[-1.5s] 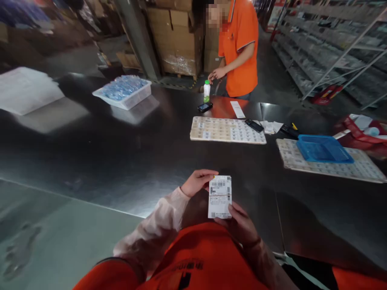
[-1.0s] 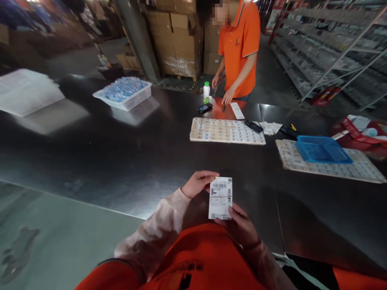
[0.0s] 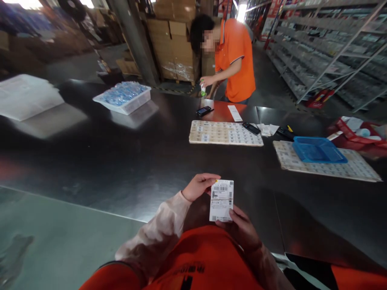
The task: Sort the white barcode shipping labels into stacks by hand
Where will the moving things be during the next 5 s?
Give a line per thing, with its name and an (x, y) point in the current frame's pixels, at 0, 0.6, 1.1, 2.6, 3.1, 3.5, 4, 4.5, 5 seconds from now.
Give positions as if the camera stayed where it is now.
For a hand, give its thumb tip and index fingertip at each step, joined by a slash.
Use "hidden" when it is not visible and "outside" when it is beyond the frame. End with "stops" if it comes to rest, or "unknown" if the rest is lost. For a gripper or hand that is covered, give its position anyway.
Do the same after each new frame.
right hand: (229, 210)/(224, 203) (229, 211)/(224, 203) (229, 211)/(224, 204) (229, 210)/(222, 205) (229, 210)/(222, 206) (230, 211)/(222, 205) (229, 213)/(222, 206) (228, 213)/(222, 207) (227, 218)/(222, 208)

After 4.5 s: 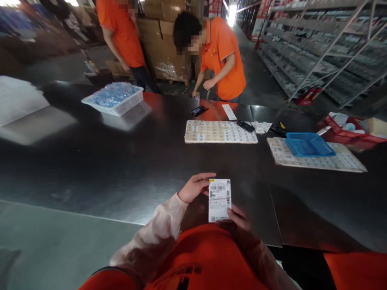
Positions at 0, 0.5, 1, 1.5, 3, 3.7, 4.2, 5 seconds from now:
stack of white barcode shipping labels: (220, 201) (219, 201) (220, 201) (222, 203) (236, 200) (238, 203) (239, 201) (243, 200)
left hand: (214, 182)/(216, 175) (214, 181)/(215, 176) (215, 182)/(216, 176) (216, 183)/(217, 177) (223, 191)/(225, 179) (235, 190)/(240, 180) (229, 189)/(231, 192) (235, 204)/(239, 208)
right hand: (226, 209)/(220, 204) (225, 213)/(219, 204) (224, 217)/(220, 206) (225, 217)/(220, 206) (236, 207)/(230, 196) (254, 192)/(230, 190) unknown

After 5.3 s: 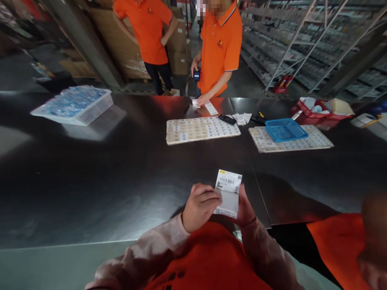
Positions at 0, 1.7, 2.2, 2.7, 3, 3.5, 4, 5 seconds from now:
stack of white barcode shipping labels: (228, 193) (227, 198) (226, 199) (223, 203) (221, 205) (222, 204) (224, 199) (220, 194)
left hand: (219, 201)/(223, 203) (219, 202)/(223, 204) (219, 201)/(222, 202) (215, 192)/(217, 187) (211, 188)/(213, 183) (209, 186)/(212, 181) (216, 197)/(218, 199) (213, 185)/(210, 174)
right hand: (239, 183)/(217, 185) (239, 186)/(218, 190) (238, 187)/(216, 190) (231, 188)/(210, 195) (234, 190)/(210, 196) (231, 187)/(210, 196) (232, 185)/(214, 190) (229, 183)/(211, 189)

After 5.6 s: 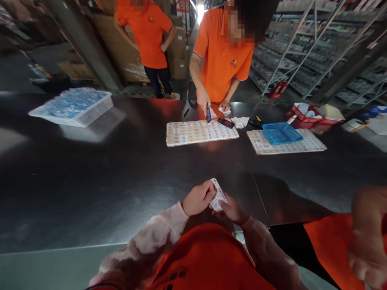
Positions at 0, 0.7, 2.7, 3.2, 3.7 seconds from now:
stack of white barcode shipping labels: (218, 195) (216, 191) (215, 191) (211, 186) (198, 177)
left hand: (215, 192)/(212, 196) (214, 189)/(209, 188) (210, 188)/(209, 185) (204, 181)/(203, 178) (185, 170)/(185, 165)
right hand: (215, 199)/(213, 197) (217, 196)/(213, 193) (219, 194)/(217, 190) (234, 182)/(219, 183) (225, 199)/(220, 198)

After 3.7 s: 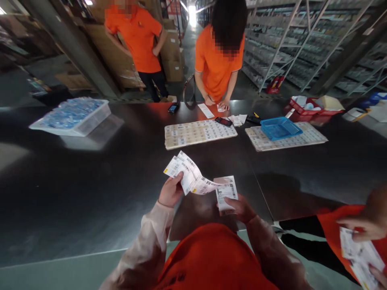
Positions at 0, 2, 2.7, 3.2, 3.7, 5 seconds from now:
stack of white barcode shipping labels: (197, 179) (214, 196) (214, 203) (221, 208) (255, 206) (238, 193)
left hand: (183, 172)/(183, 167) (210, 193)/(208, 189) (211, 199)/(208, 195) (222, 202)/(217, 199) (257, 200)/(249, 201) (239, 188)/(234, 192)

